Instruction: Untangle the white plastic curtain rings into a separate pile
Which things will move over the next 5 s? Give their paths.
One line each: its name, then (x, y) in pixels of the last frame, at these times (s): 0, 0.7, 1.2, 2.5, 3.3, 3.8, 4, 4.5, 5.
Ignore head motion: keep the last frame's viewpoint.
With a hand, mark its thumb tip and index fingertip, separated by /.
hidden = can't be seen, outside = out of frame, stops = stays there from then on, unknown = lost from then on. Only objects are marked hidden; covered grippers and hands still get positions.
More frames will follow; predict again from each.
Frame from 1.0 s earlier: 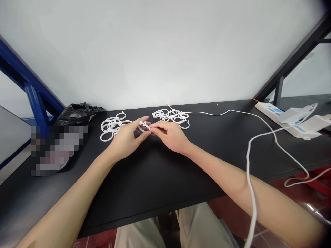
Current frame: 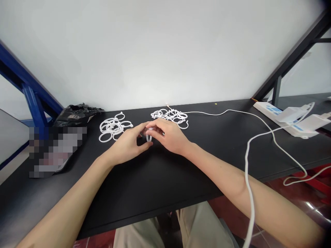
white plastic curtain ring: (148, 135) (136, 125) hidden hidden hidden hidden hidden hidden hidden
white plastic curtain ring: hidden hidden hidden (148, 131) (141, 133) hidden hidden hidden hidden
white plastic curtain ring: hidden hidden hidden hidden hidden (148, 124) (148, 125) (148, 131) (152, 126)
left hand: (152, 141)/(156, 126) (140, 129)/(140, 117) (145, 131)/(144, 122) (151, 134)/(151, 128) (143, 136)/(137, 137) (150, 127)/(148, 123) (151, 129)/(148, 124) (153, 135)/(150, 126) (147, 131)/(148, 128)
right hand: (147, 133)/(147, 132) (155, 122)/(155, 122) (154, 130)/(155, 131) (153, 124)/(152, 125) (167, 125)/(168, 126) (151, 129)/(150, 131) (151, 131)/(149, 134) (151, 128)/(147, 128) (156, 122)/(153, 123)

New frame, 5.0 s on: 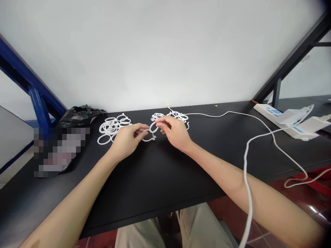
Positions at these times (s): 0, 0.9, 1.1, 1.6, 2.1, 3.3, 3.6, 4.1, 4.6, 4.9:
white plastic curtain ring: (154, 127) (149, 131) (133, 127) hidden hidden hidden hidden hidden hidden hidden
white plastic curtain ring: (148, 136) (141, 137) (141, 137) (141, 137) (149, 135) (149, 136) (139, 128) hidden hidden hidden
white plastic curtain ring: (157, 117) (157, 117) (157, 117) (157, 117) (157, 117) (157, 117) (157, 117) (158, 123) (145, 132) (144, 134)
white plastic curtain ring: (160, 115) (160, 115) (160, 115) (160, 115) (160, 115) (160, 115) (160, 115) (162, 120) (151, 127) (150, 131)
left hand: (149, 132)/(150, 129) (156, 135)/(153, 124) (139, 127)/(135, 118) (146, 138)/(144, 137) (147, 138)/(150, 129) (155, 141)/(153, 132) (144, 132)/(140, 122) (145, 130)/(143, 125) (153, 135)/(150, 123) (153, 138)/(152, 126)
right hand: (158, 123)/(155, 124) (153, 127)/(150, 126) (151, 131)/(149, 123) (153, 138)/(150, 130) (150, 141)/(150, 137) (155, 130)/(149, 134) (154, 129)/(153, 121) (159, 128)/(159, 130) (150, 133)/(152, 128) (153, 129)/(150, 124)

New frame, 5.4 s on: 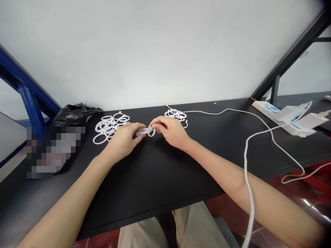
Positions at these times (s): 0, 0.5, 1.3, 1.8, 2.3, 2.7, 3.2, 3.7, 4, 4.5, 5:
white plastic curtain ring: (144, 132) (144, 127) (136, 125) (138, 121) (142, 122) (151, 129) (146, 127) (145, 124) (137, 119) (140, 138) (149, 143)
white plastic curtain ring: (152, 131) (153, 125) (144, 128) (151, 125) (152, 125) (154, 122) (151, 129) (150, 127) (151, 124) (157, 122) (148, 127)
left hand: (146, 135)/(147, 128) (141, 125)/(141, 126) (139, 121)/(134, 122) (137, 120)/(132, 123) (138, 118)/(134, 120) (149, 132)/(148, 130) (145, 131)/(144, 132) (143, 123)/(142, 121) (136, 120)/(133, 118) (143, 137)/(146, 121) (153, 132)/(148, 118)
right hand: (152, 125)/(151, 127) (157, 119)/(156, 122) (148, 127)/(149, 127) (154, 122)/(154, 123) (155, 120)/(156, 121) (157, 115)/(156, 118) (153, 122)/(152, 124) (153, 122)/(153, 123) (155, 120)/(155, 122) (162, 114)/(161, 119) (153, 123)/(151, 125)

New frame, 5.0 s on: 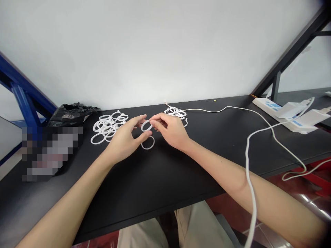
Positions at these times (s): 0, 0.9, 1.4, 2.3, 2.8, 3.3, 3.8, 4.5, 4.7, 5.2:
white plastic curtain ring: (148, 143) (149, 125) (147, 124) (148, 131) hidden hidden hidden hidden hidden hidden
white plastic curtain ring: hidden hidden hidden hidden (161, 120) (142, 127) (141, 132) (147, 133) (141, 130) (137, 134)
left hand: (152, 132)/(147, 116) (142, 121)/(140, 117) (150, 131)/(148, 121) (152, 134)/(149, 126) (128, 121)/(118, 111) (139, 124)/(141, 122) (140, 127)/(143, 126) (153, 137)/(150, 127) (147, 130)/(145, 125) (144, 137)/(141, 136)
right hand: (151, 121)/(150, 124) (146, 128)/(146, 122) (146, 127)/(146, 121) (153, 123)/(149, 129) (162, 125)/(160, 125) (147, 134)/(144, 133) (147, 130)/(141, 129) (153, 124)/(146, 130) (148, 127)/(144, 120) (170, 119)/(173, 120)

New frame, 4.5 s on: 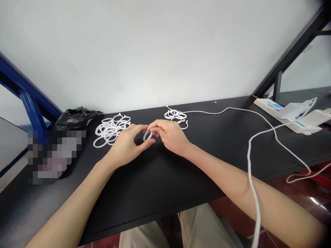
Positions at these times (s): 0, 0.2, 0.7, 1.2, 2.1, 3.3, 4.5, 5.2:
white plastic curtain ring: (148, 136) (143, 133) (138, 137) hidden hidden hidden hidden hidden
white plastic curtain ring: hidden hidden hidden (150, 128) (142, 136) (148, 136) (117, 117) hidden
white plastic curtain ring: hidden hidden hidden (158, 129) (158, 130) hidden (155, 129) (149, 124)
left hand: (154, 140)/(151, 130) (148, 133)/(147, 128) (145, 139)/(142, 139) (142, 129)/(141, 132) (141, 127)/(144, 128) (154, 137)/(152, 130) (124, 116)/(119, 121) (145, 119)/(147, 122)
right hand: (154, 127)/(148, 133) (149, 130)/(145, 123) (171, 122)/(173, 122) (153, 132)/(154, 134) (153, 134)/(152, 129) (154, 128)/(148, 133) (157, 133)/(156, 135) (153, 130)/(149, 131)

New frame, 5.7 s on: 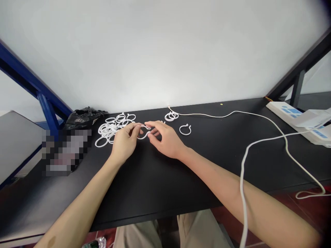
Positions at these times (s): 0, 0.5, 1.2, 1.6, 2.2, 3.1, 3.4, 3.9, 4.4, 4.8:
white plastic curtain ring: hidden hidden (160, 126) (155, 127) (148, 139) (143, 139) (145, 140) (144, 139) hidden hidden
white plastic curtain ring: (185, 130) (185, 130) (185, 130) (185, 130) (185, 130) (185, 130) (185, 130) (185, 130) (172, 131) (160, 133)
left hand: (141, 126)/(143, 127) (149, 131)/(148, 127) (123, 123)/(117, 118) (137, 129)/(137, 126) (148, 135)/(147, 137) (144, 134)/(144, 136) (144, 134)/(146, 134) (150, 140)/(150, 134) (125, 124)/(122, 118) (139, 130)/(140, 128)
right hand: (150, 135)/(143, 126) (152, 129)/(147, 129) (157, 130)/(157, 129) (160, 130)/(157, 131) (152, 131)/(150, 124) (151, 138)/(143, 135) (151, 135)/(146, 135) (150, 133)/(144, 133) (168, 129)/(172, 127) (157, 130)/(162, 126)

